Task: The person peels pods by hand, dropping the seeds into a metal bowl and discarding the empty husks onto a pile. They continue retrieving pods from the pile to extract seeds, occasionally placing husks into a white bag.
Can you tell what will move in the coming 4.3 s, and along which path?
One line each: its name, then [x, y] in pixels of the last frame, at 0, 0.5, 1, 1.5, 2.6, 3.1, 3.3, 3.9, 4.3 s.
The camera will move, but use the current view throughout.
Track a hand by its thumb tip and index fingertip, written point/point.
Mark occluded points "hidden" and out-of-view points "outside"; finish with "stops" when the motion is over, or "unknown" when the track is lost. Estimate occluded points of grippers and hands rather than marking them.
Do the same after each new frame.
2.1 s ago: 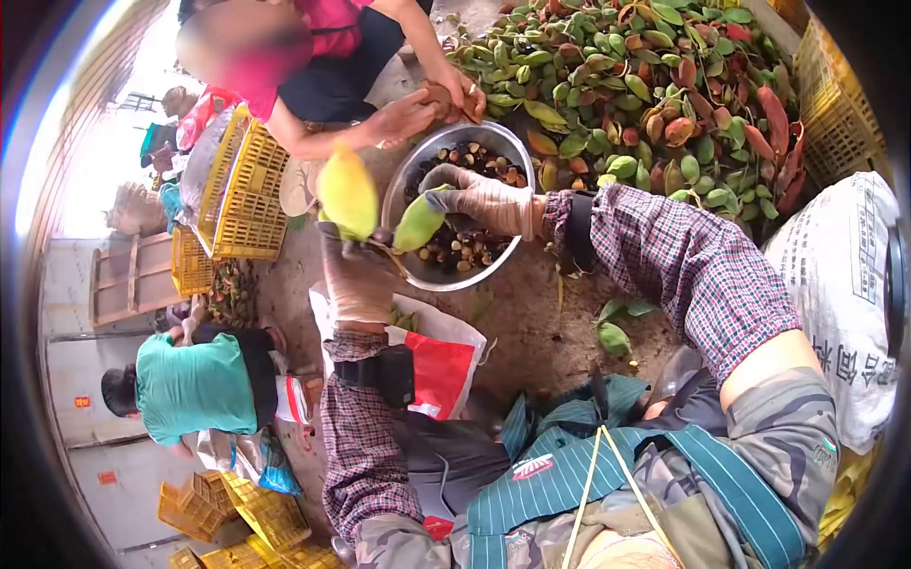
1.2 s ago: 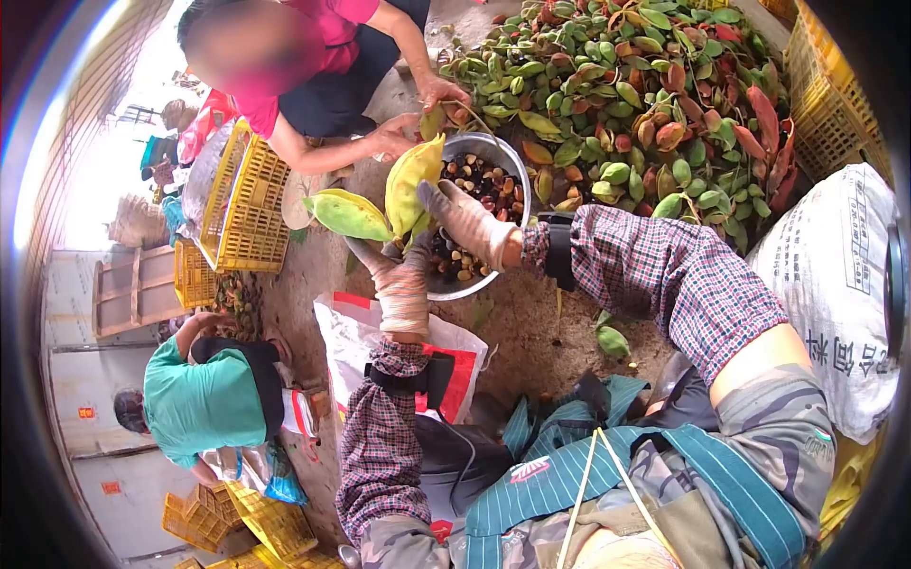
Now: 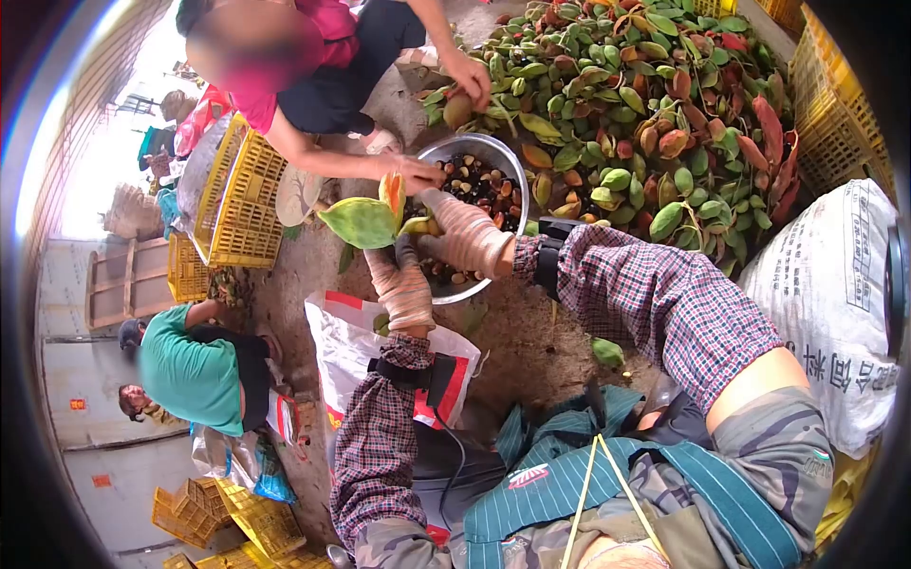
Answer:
yellow-green pod cluster: [379, 218] [401, 234] [343, 349] hidden hidden hidden hidden hidden hidden
olive-brown pod: hidden hidden hidden hidden [484, 204] [429, 245] [434, 252] [435, 258] [435, 261]
left hand: [405, 237]/[384, 220] [400, 254]/[392, 240] [344, 364]/[340, 359] [375, 330]/[374, 316] [490, 232]/[470, 191] [400, 230]/[430, 231] [416, 239]/[435, 237] [412, 248]/[425, 241] [421, 250]/[430, 240]
right hand: [417, 240]/[420, 207] [457, 248]/[439, 222] [481, 267]/[478, 250] [550, 178]/[539, 160] [461, 198]/[472, 199] [423, 263]/[430, 237] [435, 275]/[429, 243] [428, 275]/[414, 255] [425, 269]/[414, 258]

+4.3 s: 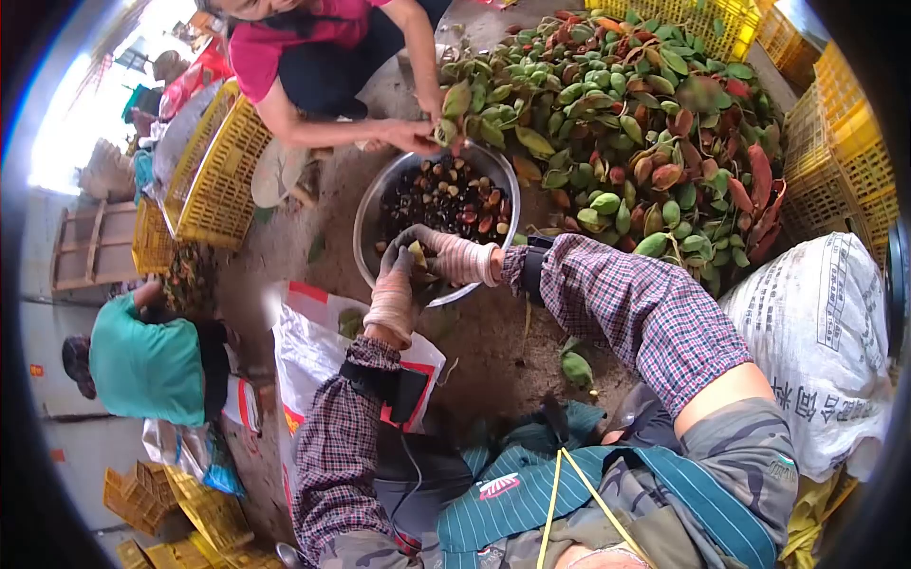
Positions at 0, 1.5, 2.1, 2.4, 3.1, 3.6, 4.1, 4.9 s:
olive-brown pod: [419, 260] [345, 350] hidden hidden hidden hidden hidden hidden
dark brown open pod: hidden hidden [552, 287] [552, 287] [533, 270] [513, 251] [433, 221] [397, 232]
left hand: [405, 248]/[415, 239] [352, 351]/[345, 341] [369, 347]/[369, 328] [375, 345]/[372, 329] [440, 331]/[440, 303] [478, 288]/[465, 248] [417, 229]/[429, 219] [392, 232]/[394, 223]
right hand: [408, 268]/[397, 255] [464, 388]/[452, 381] [500, 431]/[496, 428] [518, 401]/[503, 402] [547, 300]/[544, 293] [510, 259]/[503, 244] [448, 203]/[438, 195] [398, 237]/[399, 239]

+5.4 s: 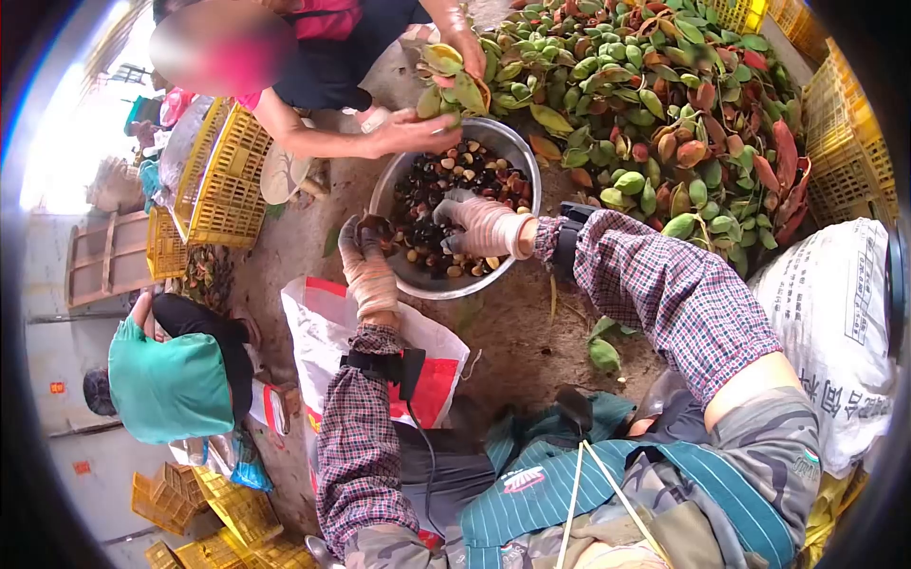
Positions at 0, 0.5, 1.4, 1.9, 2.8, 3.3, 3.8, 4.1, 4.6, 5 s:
reddish-brown pod: hidden hidden [543, 234] [471, 238] [461, 233] hidden hidden hidden hidden hidden
small green pod: [545, 232] [545, 232] [545, 232] [545, 232] [545, 232] [545, 232] [544, 231] [497, 241] [483, 215] [469, 220]
left hand: [367, 228]/[361, 217] [366, 290]/[369, 275] [520, 284]/[524, 238] [471, 244]/[468, 223] [474, 255]/[456, 207] [367, 321]/[361, 313] [479, 295]/[487, 260] [505, 258]/[494, 223] [491, 255]/[492, 237] [501, 272]/[483, 247]
right hand: [445, 237]/[436, 216] [492, 207]/[488, 192] [569, 236]/[556, 223] [498, 232]/[493, 233] [455, 238]/[446, 207] [484, 205]/[480, 180] [565, 256]/[557, 252] [506, 216]/[501, 228] [465, 240]/[477, 207] [446, 247]/[460, 213]

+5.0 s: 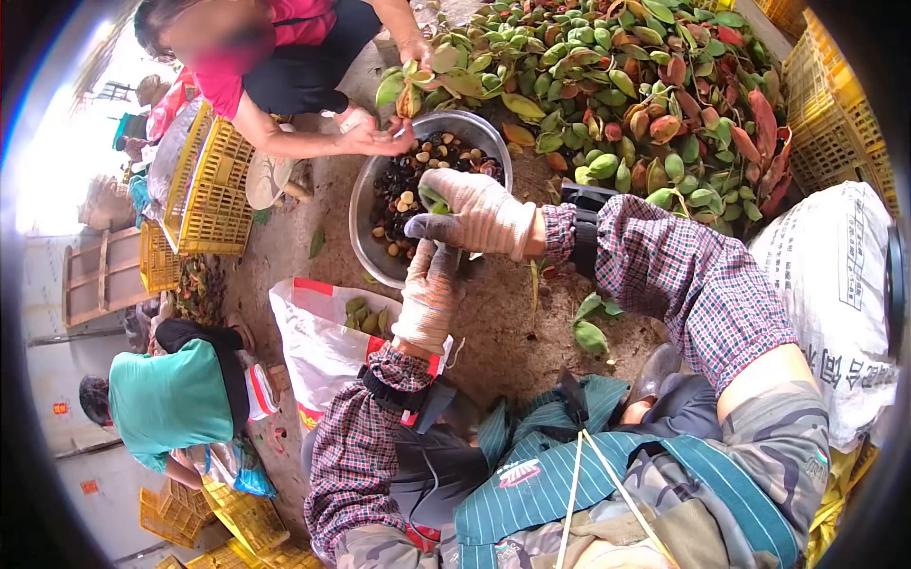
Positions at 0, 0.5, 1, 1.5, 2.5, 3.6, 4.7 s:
small green pod: [437, 206] [413, 216] [407, 212] [410, 244] hidden hidden hidden
left hand: [473, 255]/[454, 233] [395, 224]/[409, 213] [419, 242]/[415, 237] [410, 237]/[412, 238] [443, 305]/[442, 281] [463, 308]/[459, 290] [475, 307]/[471, 288]
right hand: [412, 231]/[427, 199] [416, 233]/[414, 181] [428, 218]/[417, 189] [406, 241]/[401, 232] [536, 255]/[531, 250] [568, 231]/[561, 226] [546, 245]/[539, 231]

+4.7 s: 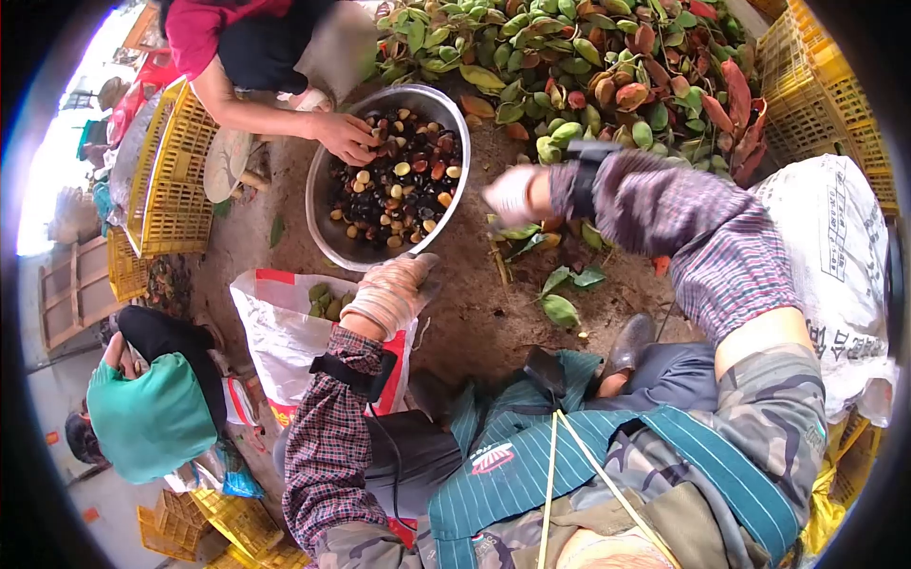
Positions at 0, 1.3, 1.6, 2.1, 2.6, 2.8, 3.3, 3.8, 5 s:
pointed green pod: hidden [411, 196] [380, 150] [372, 162] [362, 196] [359, 188] [371, 199] hidden hidden
left hand: [436, 285]/[431, 265] [412, 216]/[411, 182] [407, 214]/[390, 183] [418, 226]/[432, 191] [336, 196]/[364, 184] [337, 187]/[351, 188] [361, 216]/[349, 206] [322, 337]/[319, 316] [408, 207]/[420, 188]
right hand: [508, 216]/[500, 202] [368, 202]/[382, 182] [349, 168]/[379, 151] [346, 166]/[370, 160] [364, 204]/[362, 174] [372, 211]/[370, 168] [391, 186]/[379, 174] [541, 140]/[527, 122] [399, 168]/[392, 188]

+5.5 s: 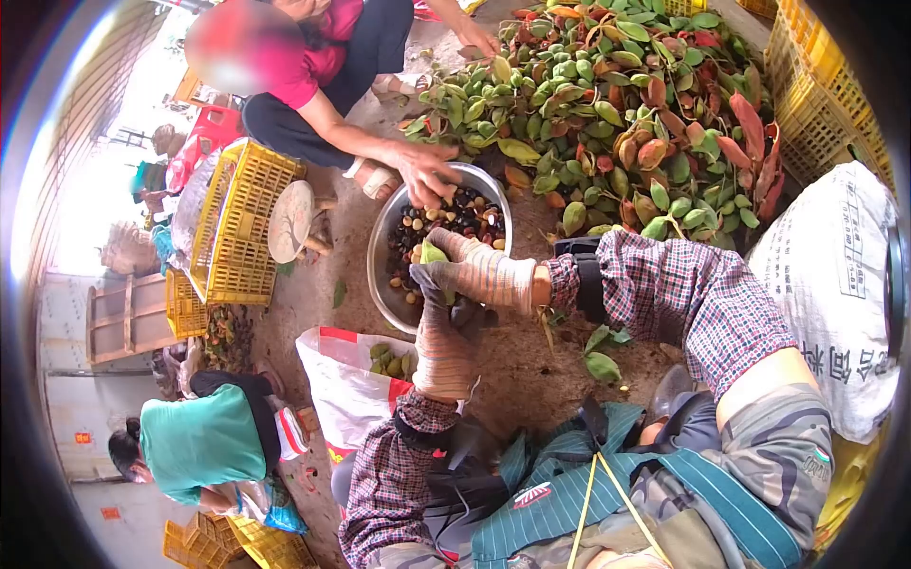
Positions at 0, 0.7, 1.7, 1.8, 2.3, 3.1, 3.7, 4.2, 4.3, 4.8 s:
orange-brown pod: hidden hidden hidden hidden hidden [518, 243] [459, 284] [433, 295] [432, 292] hidden
left hand: [418, 278]/[454, 261] [463, 297]/[453, 271] [495, 323]/[486, 294] [501, 331]/[496, 302] [531, 353]/[530, 324] [496, 283]/[523, 275] [439, 268]/[457, 256] [418, 278]/[440, 273] [427, 278]/[447, 273] [404, 341]/[398, 336]
right hand: [417, 276]/[424, 258] [428, 286]/[426, 261] outside [609, 9]/[611, 5] [626, 158]/[635, 145] [540, 244]/[545, 235] [462, 290]/[440, 265] [441, 313]/[422, 282] [449, 307]/[429, 281] [500, 294]/[494, 281]

